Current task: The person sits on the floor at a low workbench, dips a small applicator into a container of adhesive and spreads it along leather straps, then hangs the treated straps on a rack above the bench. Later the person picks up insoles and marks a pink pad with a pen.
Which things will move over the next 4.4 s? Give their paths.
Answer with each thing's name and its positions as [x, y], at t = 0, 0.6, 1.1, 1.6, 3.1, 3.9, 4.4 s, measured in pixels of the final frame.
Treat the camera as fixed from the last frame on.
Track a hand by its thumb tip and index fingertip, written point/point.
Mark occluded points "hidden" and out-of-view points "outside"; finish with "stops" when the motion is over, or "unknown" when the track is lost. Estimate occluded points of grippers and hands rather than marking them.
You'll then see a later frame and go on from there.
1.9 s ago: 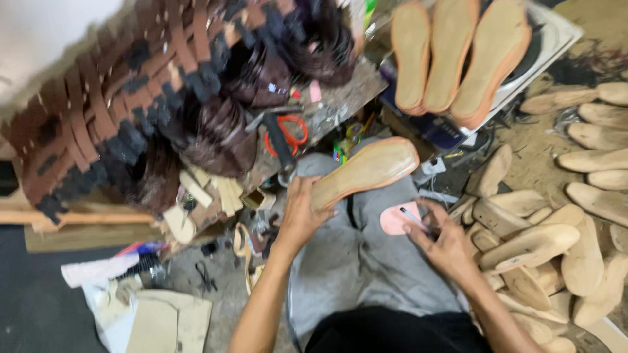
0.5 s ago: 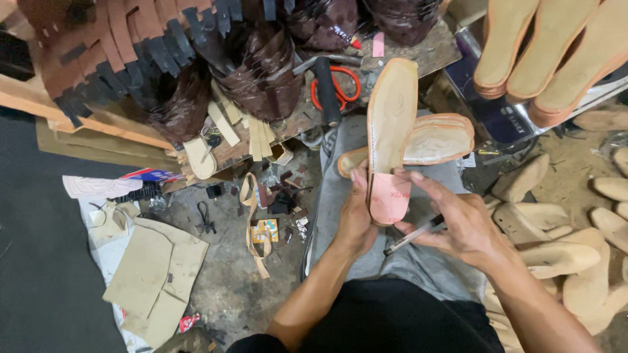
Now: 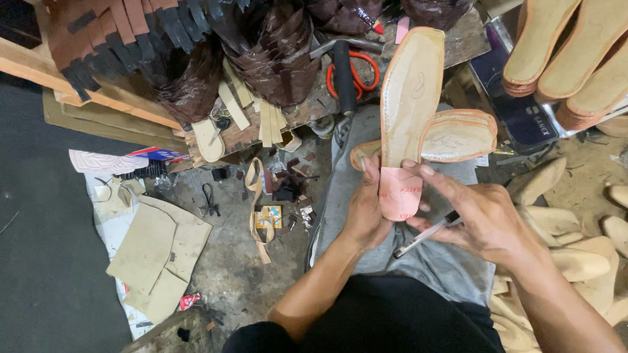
pink heel pad: [399, 192] [401, 207] [400, 210] [396, 211] [378, 156] [376, 161] [376, 161]
ballpoint pen: [427, 233] [518, 233] [481, 230] [501, 213] [405, 132] [433, 149] [428, 151]
tan insole: [407, 122] [408, 122] [417, 124] [404, 128] [424, 252] stops
left hand: [364, 165]/[402, 149] [407, 193]/[401, 164] [409, 201]/[404, 168] [391, 195]/[397, 167] [380, 180]/[359, 138] [378, 183]/[373, 161] [377, 183]/[372, 160]
right hand: [418, 231]/[427, 168] [454, 216]/[452, 204] [425, 203]/[435, 195] [453, 192]/[454, 192] [389, 149]/[393, 137] [411, 147]/[413, 144] [403, 153]/[408, 155]

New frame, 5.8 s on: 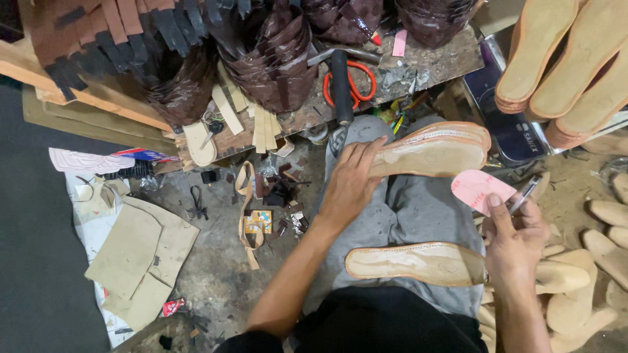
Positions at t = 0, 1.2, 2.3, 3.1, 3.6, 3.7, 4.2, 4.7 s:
pink heel pad: [482, 191] [371, 163] [372, 167] [389, 181] [508, 176] [546, 180] [388, 150] [383, 157]
ballpoint pen: [520, 198] [398, 141] [417, 156] [412, 163] [558, 184] [597, 198] [418, 129] [411, 134]
tan insole: [422, 159] [416, 252] stops
tan insole: hidden [419, 144] [419, 144] [419, 144] [429, 153] [434, 182] [428, 264] [428, 264]
left hand: [381, 181]/[384, 137] [374, 187]/[357, 142] [371, 190]/[371, 169] [386, 206]/[379, 173] [387, 189]/[381, 146] [387, 225]/[385, 178] [374, 185]/[358, 141] [380, 180]/[372, 147]
right hand: [494, 198]/[494, 194] [385, 158]/[386, 144] [396, 156]/[400, 155] [411, 173]/[413, 173] [526, 178]/[526, 182] [559, 186]/[559, 185] [404, 145]/[407, 136] [396, 152]/[400, 143]

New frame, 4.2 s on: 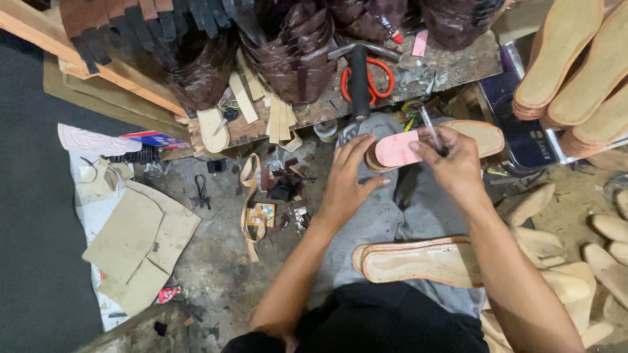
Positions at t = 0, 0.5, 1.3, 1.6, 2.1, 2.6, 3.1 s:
pink heel pad: [399, 149] [394, 156] [391, 160] [393, 159] [407, 173] [557, 192] [462, 143]
ballpoint pen: [431, 130] [423, 135] [445, 150] [445, 153] [431, 165] [607, 203] [506, 135]
tan insole: [444, 140] [444, 140] [444, 140] [444, 140] [444, 140] [452, 160] [437, 273]
left hand: [384, 183]/[372, 137] [390, 178]/[385, 144] [388, 183]/[389, 163] [389, 180]/[391, 162] [404, 196]/[396, 156] [399, 201]/[399, 152] [395, 186]/[387, 146]
right hand: [416, 145]/[419, 137] [407, 152]/[412, 144] [420, 150]/[422, 144] [421, 155]/[423, 151] [435, 169]/[437, 170] [577, 205]/[573, 211] [488, 153]/[489, 147]

